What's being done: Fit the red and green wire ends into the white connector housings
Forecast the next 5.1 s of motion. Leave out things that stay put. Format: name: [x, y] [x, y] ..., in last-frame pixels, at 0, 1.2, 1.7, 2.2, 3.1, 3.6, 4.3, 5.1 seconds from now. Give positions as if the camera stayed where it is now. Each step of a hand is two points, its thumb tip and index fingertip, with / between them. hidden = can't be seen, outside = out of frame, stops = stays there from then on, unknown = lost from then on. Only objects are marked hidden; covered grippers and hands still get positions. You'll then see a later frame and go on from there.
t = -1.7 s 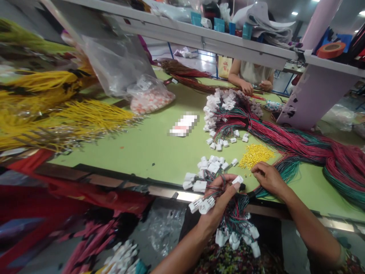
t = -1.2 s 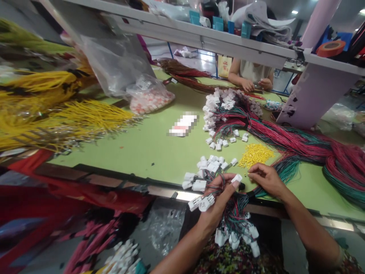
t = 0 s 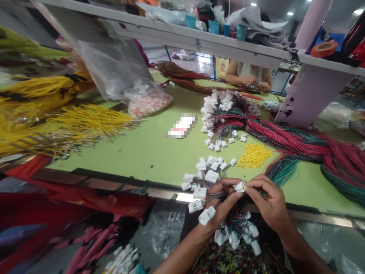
small yellow plastic insert: hidden hidden hidden hidden hidden [242, 173] [243, 183] [246, 191]
left hand: [241, 191]/[239, 184] [244, 193]/[244, 187] [236, 180]/[243, 179] unknown
right hand: [248, 188]/[244, 190] [246, 190]/[246, 187] [260, 239]/[256, 240] [250, 195]/[245, 191] [249, 175]/[244, 176] [244, 174]/[241, 177] [244, 184]/[242, 185] [251, 190]/[244, 191]

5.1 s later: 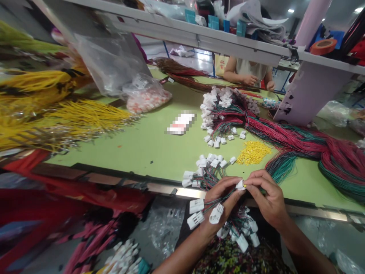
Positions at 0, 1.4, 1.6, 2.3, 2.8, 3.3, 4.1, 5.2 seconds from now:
small yellow plastic insert: hidden hidden hidden hidden hidden [246, 170] [244, 182] [244, 183]
left hand: [242, 190]/[242, 181] [239, 175]/[244, 175] [248, 177]/[253, 177] [246, 194]/[248, 189] [237, 184]/[237, 179] [235, 183]/[235, 179] [238, 186]/[236, 179] [240, 188]/[241, 183]
right hand: [249, 185]/[243, 185] [262, 233]/[258, 233] [250, 215]/[249, 201] [251, 182]/[252, 189] [251, 168]/[247, 170] [250, 170]/[246, 172] [247, 182]/[244, 183] [245, 184]/[246, 182]

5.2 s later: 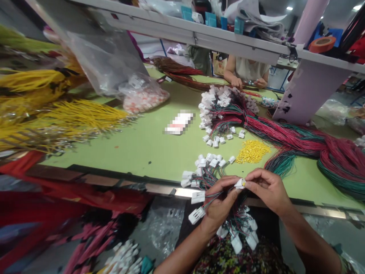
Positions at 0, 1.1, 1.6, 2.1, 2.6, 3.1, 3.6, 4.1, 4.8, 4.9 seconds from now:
small yellow plastic insert: hidden hidden hidden hidden hidden hidden [247, 168] [246, 184] stops
left hand: [239, 187]/[241, 183] [255, 190]/[255, 205] [252, 194]/[250, 186] [245, 189]/[246, 185] [242, 191]/[243, 186] [241, 190]/[241, 187] [241, 190]/[241, 186] stops
right hand: [244, 184]/[245, 182] [258, 209]/[254, 206] [253, 189]/[253, 188] [253, 168]/[248, 166] [250, 167]/[246, 170] [250, 168]/[245, 172] [250, 168]/[246, 169] [248, 183]/[246, 185] [248, 186]/[244, 187] [247, 185]/[244, 187]

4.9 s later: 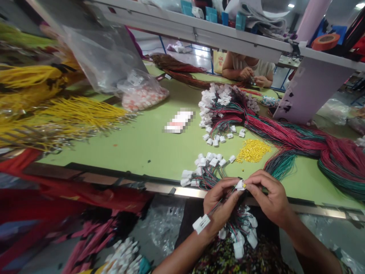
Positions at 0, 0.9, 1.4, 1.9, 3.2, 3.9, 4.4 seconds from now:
small yellow plastic insert: hidden hidden hidden hidden [243, 169] [242, 179] [246, 186]
left hand: [240, 190]/[241, 183] [240, 191]/[243, 186] [235, 175]/[241, 174] unknown
right hand: [248, 185]/[244, 187] [245, 186]/[246, 186] [259, 220]/[259, 221] [245, 197]/[238, 190] [244, 170]/[244, 172] [246, 183]/[241, 181] [252, 186]/[247, 188]

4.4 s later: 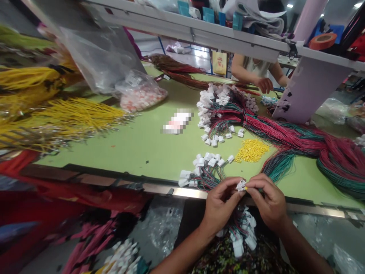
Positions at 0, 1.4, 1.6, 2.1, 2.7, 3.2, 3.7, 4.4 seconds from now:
left hand: [243, 192]/[243, 182] [241, 190]/[245, 181] [240, 190]/[246, 181] [241, 189]/[245, 182] [242, 190]/[246, 183] [241, 190]/[246, 184] [246, 200]/[246, 188] [211, 202]/[211, 185]
right hand: [250, 186]/[245, 188] [246, 184]/[247, 185] [245, 184]/[247, 185] [247, 185]/[244, 186] [249, 185]/[245, 188] [247, 185]/[246, 183] [252, 197]/[249, 187] [218, 196]/[224, 186]

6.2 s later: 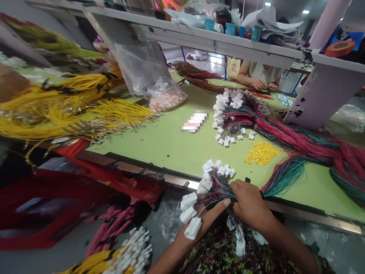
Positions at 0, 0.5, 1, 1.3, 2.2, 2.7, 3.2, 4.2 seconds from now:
red and green wire bundle with white connectors: [225, 198] [226, 199] [226, 202] [228, 203] [233, 199] [234, 200] [232, 198] [230, 195]
right hand: [236, 199]/[231, 194] [234, 198]/[234, 196] [239, 202]/[236, 201] [240, 210]/[236, 209] [246, 198]/[248, 185] [252, 196]/[245, 189] [244, 199]/[242, 178] [246, 164]/[248, 165]

